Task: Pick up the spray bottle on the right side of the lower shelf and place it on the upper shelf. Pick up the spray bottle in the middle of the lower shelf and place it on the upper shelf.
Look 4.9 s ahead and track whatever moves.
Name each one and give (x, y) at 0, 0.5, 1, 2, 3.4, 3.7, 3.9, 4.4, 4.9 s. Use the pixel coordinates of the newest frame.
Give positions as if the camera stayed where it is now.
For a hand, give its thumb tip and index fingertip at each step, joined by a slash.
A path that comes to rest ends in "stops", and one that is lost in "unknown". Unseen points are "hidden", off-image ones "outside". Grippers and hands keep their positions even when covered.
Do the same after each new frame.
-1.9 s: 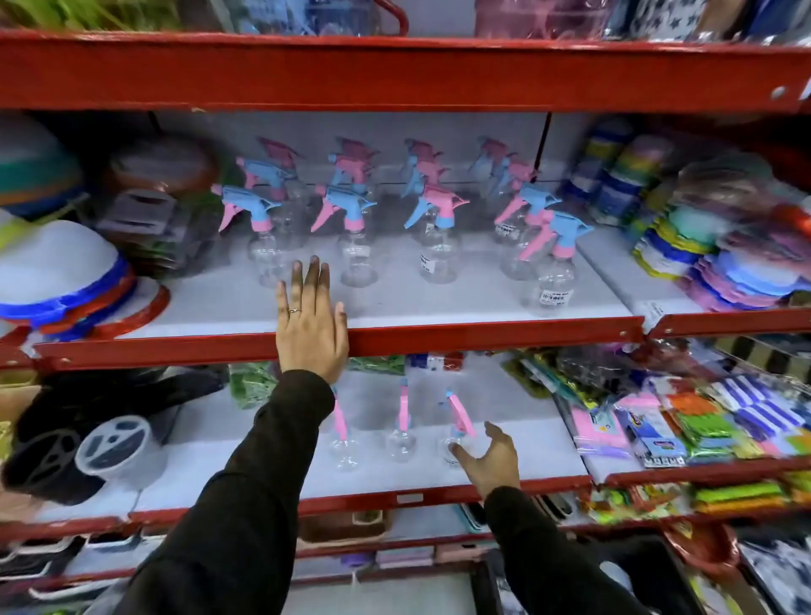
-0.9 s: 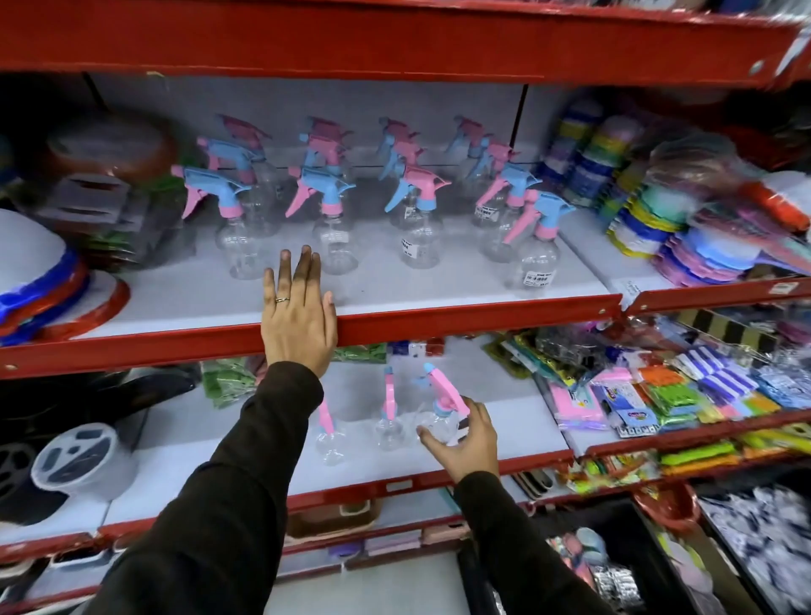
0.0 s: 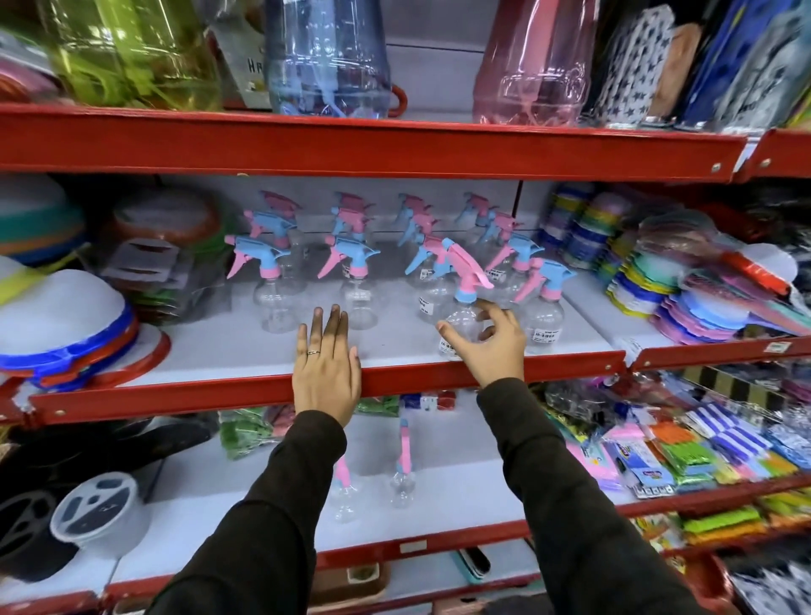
clear spray bottle with pink head and blue trigger: (403, 470) (403, 470) (403, 470) (403, 470) (395, 449) (395, 385) (385, 320) (357, 311) (357, 313)
left hand: (350, 349)/(336, 317) (350, 349)/(337, 316) (350, 351)/(336, 318) (348, 352)/(332, 321) (274, 355)/(264, 321) (273, 357)/(262, 324) (273, 357)/(263, 324) (273, 356)/(264, 323) (272, 355)/(257, 320)
right hand: (443, 323)/(471, 303) (436, 327)/(466, 308) (445, 332)/(470, 312) (451, 365)/(474, 338) (369, 481)/(397, 455) (364, 419)/(401, 379) (357, 348)/(388, 316) (340, 339)/(366, 310) (344, 344)/(375, 310)

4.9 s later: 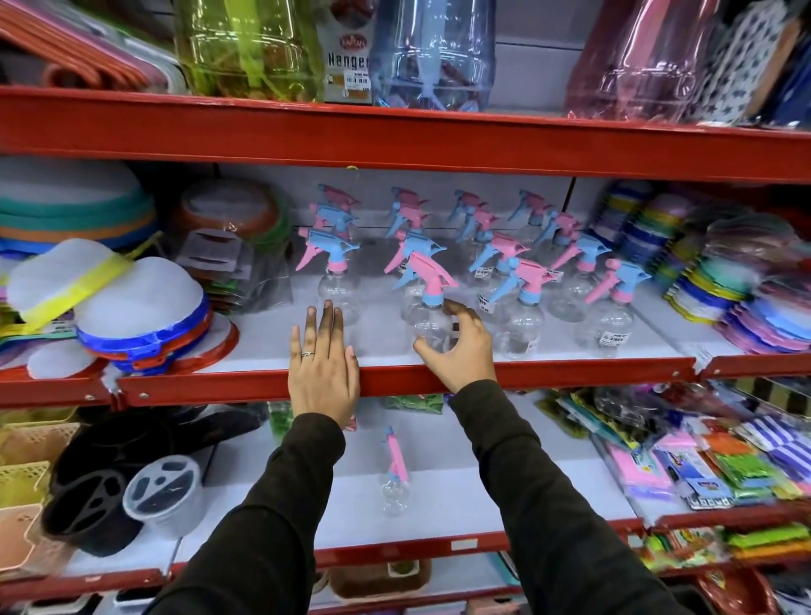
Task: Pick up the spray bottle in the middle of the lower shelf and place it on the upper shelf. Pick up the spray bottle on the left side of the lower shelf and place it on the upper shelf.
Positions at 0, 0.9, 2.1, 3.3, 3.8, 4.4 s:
clear spray bottle with pink head and blue trigger: (395, 478) (395, 478) (375, 472) (332, 312) stops
left hand: (345, 348)/(329, 313) (347, 370)/(331, 337) (288, 342)/(274, 313) (288, 344)/(276, 315) (289, 346)/(274, 316) (290, 347)/(281, 323)
right hand: (417, 339)/(444, 307) (424, 359)/(457, 313) (348, 491)/(378, 465) (309, 339)/(356, 308) (312, 339)/(356, 306) (324, 343)/(366, 303)

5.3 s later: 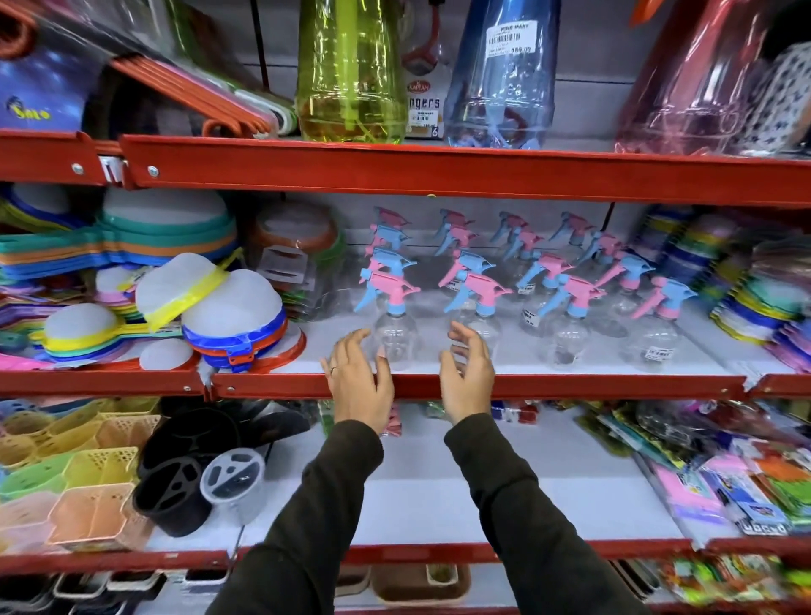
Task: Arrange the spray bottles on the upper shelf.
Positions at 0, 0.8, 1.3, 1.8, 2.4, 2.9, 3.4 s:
left hand: (378, 354)/(369, 333) (476, 341)/(460, 325) (476, 355)/(480, 340) (561, 345)/(547, 327) (572, 342)/(549, 324) (648, 355)/(632, 339) (658, 343)/(637, 338)
right hand: (446, 355)/(450, 327) (504, 344)/(504, 326) (543, 354)/(544, 328) (603, 350)/(602, 331) (607, 349)/(600, 328) (706, 359)/(705, 333) (683, 353)/(671, 338)

